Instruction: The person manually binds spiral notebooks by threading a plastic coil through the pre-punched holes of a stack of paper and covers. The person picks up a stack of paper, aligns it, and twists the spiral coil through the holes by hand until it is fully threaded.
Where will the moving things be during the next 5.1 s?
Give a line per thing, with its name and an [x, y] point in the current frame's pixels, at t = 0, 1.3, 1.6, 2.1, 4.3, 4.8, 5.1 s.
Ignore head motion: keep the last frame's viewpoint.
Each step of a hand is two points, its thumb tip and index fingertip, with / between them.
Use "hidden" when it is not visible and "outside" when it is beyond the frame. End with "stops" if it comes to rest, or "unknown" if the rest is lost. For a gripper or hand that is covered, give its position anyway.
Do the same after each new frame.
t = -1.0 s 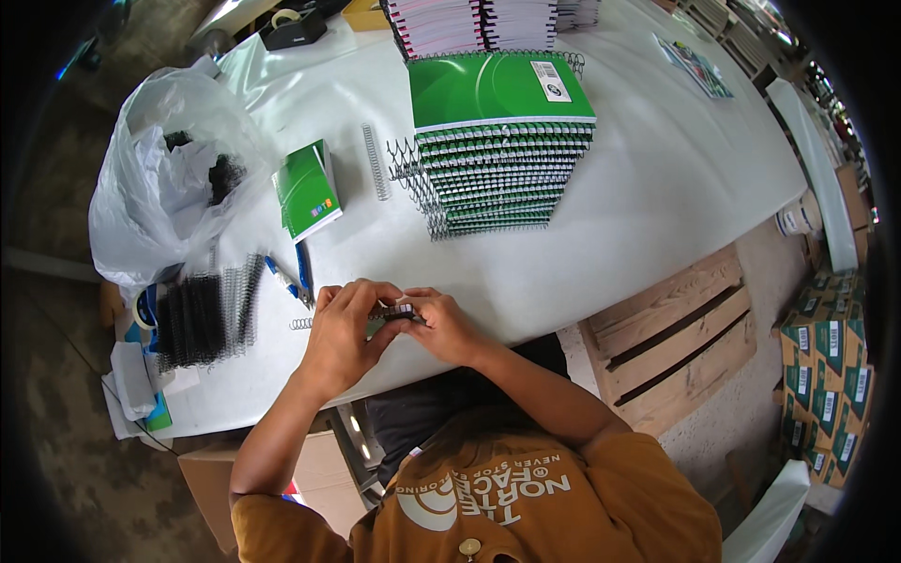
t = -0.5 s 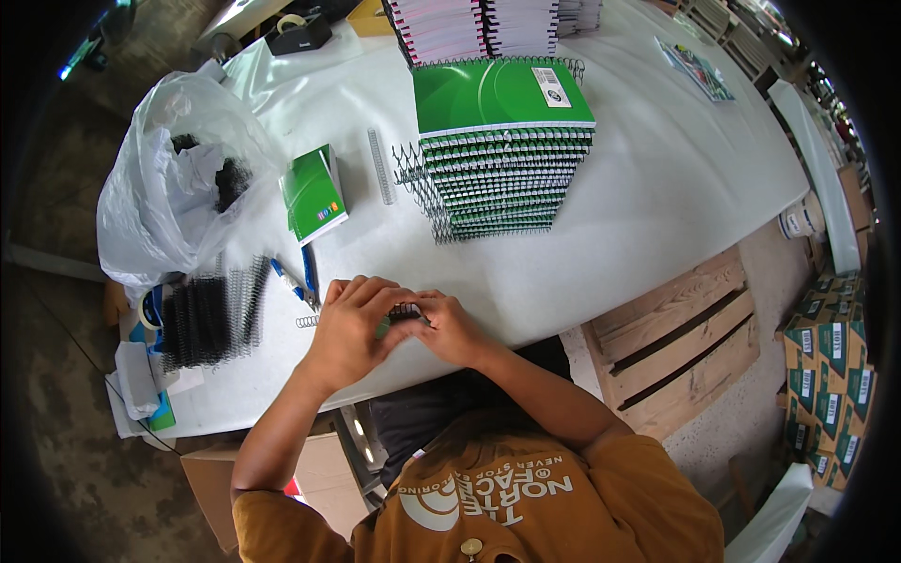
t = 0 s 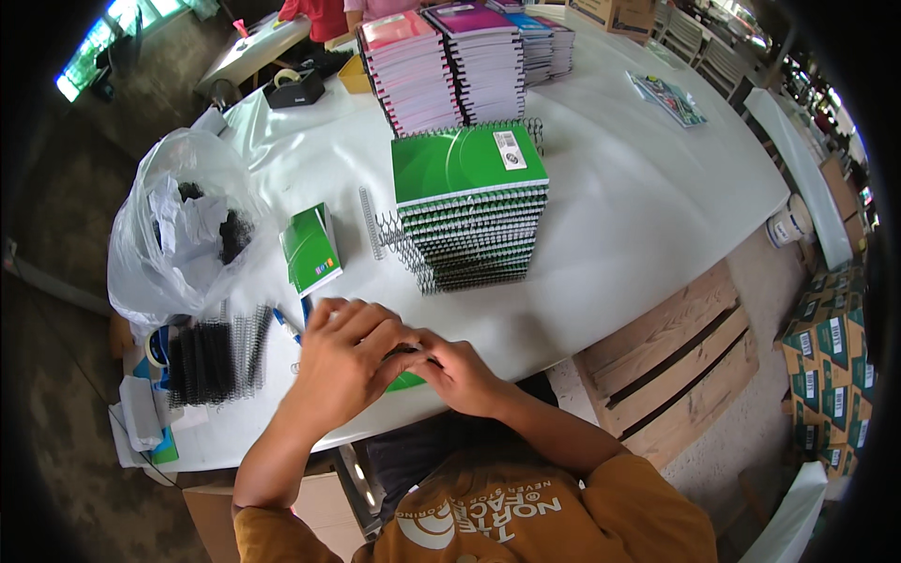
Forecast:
green spiral-bound notebook: [400, 372] [465, 159] stops
green notebook with punched holes: [310, 248] [371, 309] [389, 343] [392, 354] [392, 372] [404, 406] [405, 403]
black spiral coil: hidden hidden hidden [259, 332] [295, 371] [323, 398] [336, 395]
left hand: [411, 363]/[407, 333] [323, 340]/[327, 306] [324, 395]/[301, 330] [262, 342]/[247, 337] [353, 371]/[328, 337] [409, 444]/[353, 399] [423, 439]/[386, 399]
right hand: [407, 365]/[401, 345] [428, 338]/[415, 317] [408, 333]/[390, 323] [397, 360]/[382, 348] [408, 372]/[382, 360] [415, 406]/[378, 392] [410, 404]/[377, 385]

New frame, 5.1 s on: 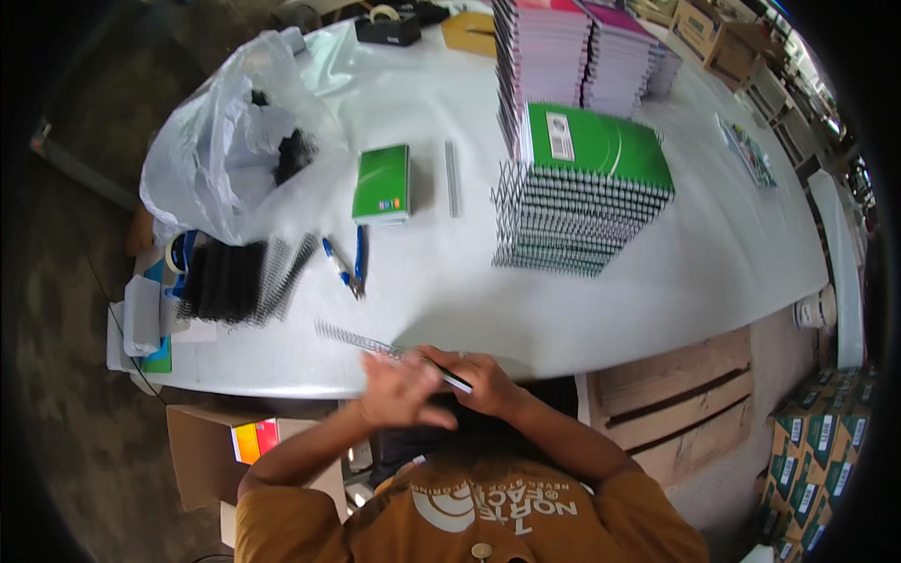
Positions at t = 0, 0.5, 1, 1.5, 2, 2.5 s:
green notebook with punched holes: [439, 370] [430, 346] [437, 335] [440, 335] [438, 341] [563, 143]
black spiral coil: [373, 345] [410, 330] [381, 325] [386, 325] [381, 335] [603, 86]
left hand: [448, 411]/[430, 362] [466, 442]/[457, 367] [458, 355]/[467, 333] [454, 347]/[457, 323] [451, 347]/[457, 333] [513, 228]/[506, 158]
right hand: [448, 373]/[423, 345] [435, 375]/[428, 331] [440, 349]/[445, 318] [438, 345]/[437, 329] [438, 349]/[434, 335] [662, 256]/[667, 188]

